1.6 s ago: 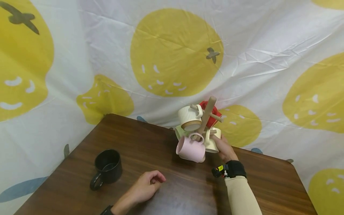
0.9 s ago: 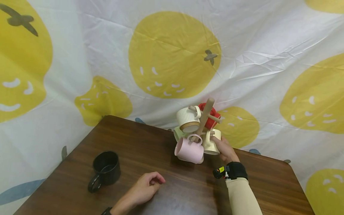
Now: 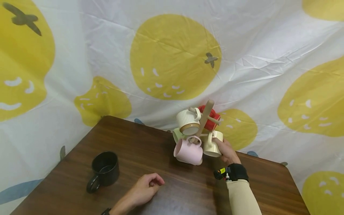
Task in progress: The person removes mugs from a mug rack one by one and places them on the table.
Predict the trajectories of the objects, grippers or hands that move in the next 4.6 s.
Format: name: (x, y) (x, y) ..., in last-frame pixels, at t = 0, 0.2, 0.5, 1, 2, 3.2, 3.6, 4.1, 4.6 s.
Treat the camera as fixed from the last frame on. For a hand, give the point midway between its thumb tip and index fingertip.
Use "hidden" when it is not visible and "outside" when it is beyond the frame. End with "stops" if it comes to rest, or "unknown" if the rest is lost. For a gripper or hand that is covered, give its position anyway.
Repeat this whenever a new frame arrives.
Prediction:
pale yellow mug: (213, 144) (214, 143) (214, 144) (216, 144) (219, 149) (215, 159) (212, 164) (211, 169) (209, 171)
left hand: (160, 180) (160, 181) (160, 181) (160, 180) (162, 181) (166, 182) (167, 182) (169, 182) (173, 182)
right hand: (206, 136) (207, 136) (208, 136) (210, 135) (213, 140) (212, 149) (210, 154) (209, 158) (207, 160)

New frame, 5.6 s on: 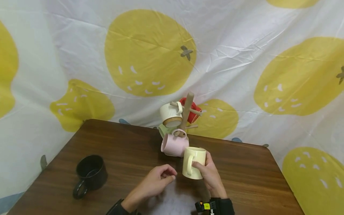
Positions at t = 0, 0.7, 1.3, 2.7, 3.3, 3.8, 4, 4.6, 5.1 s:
pale yellow mug: (194, 163) (190, 163) (190, 163) (189, 162) (189, 161) (188, 162) (187, 162) (186, 162) (185, 162)
left hand: (173, 171) (178, 168) (182, 166) (186, 164) (187, 162) (183, 162) (182, 162) (181, 164) (178, 163)
right hand: (191, 153) (188, 153) (187, 153) (186, 152) (186, 151) (184, 152) stops

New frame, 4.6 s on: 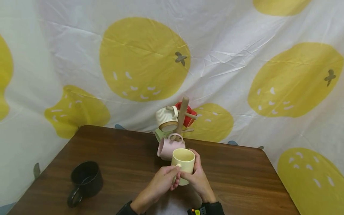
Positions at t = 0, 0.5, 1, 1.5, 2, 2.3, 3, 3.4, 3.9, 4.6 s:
pale yellow mug: (183, 165) (181, 166) (179, 166) (176, 167) (170, 168) (166, 168) (159, 168) (153, 168) (147, 169) (140, 171)
left hand: (177, 168) (175, 167) (169, 169) (167, 169) (161, 170) (157, 170) (150, 172) (145, 172) (140, 173) (134, 175)

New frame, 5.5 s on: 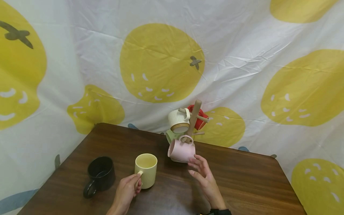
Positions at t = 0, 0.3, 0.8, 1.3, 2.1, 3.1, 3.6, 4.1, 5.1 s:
left hand: (141, 174) (140, 174) (140, 176) (139, 178) (139, 181) (138, 180) (136, 179) (134, 178) (137, 172)

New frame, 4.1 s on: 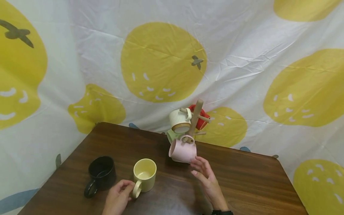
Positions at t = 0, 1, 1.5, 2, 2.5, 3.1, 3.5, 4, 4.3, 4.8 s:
left hand: (135, 178) (138, 173) (145, 172) (152, 168) (155, 157) (160, 148) (163, 144) (167, 136) (168, 133) (169, 130)

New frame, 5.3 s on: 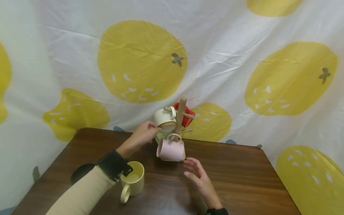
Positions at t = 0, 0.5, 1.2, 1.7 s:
left hand: (158, 127) (156, 120) (162, 116) (166, 115)

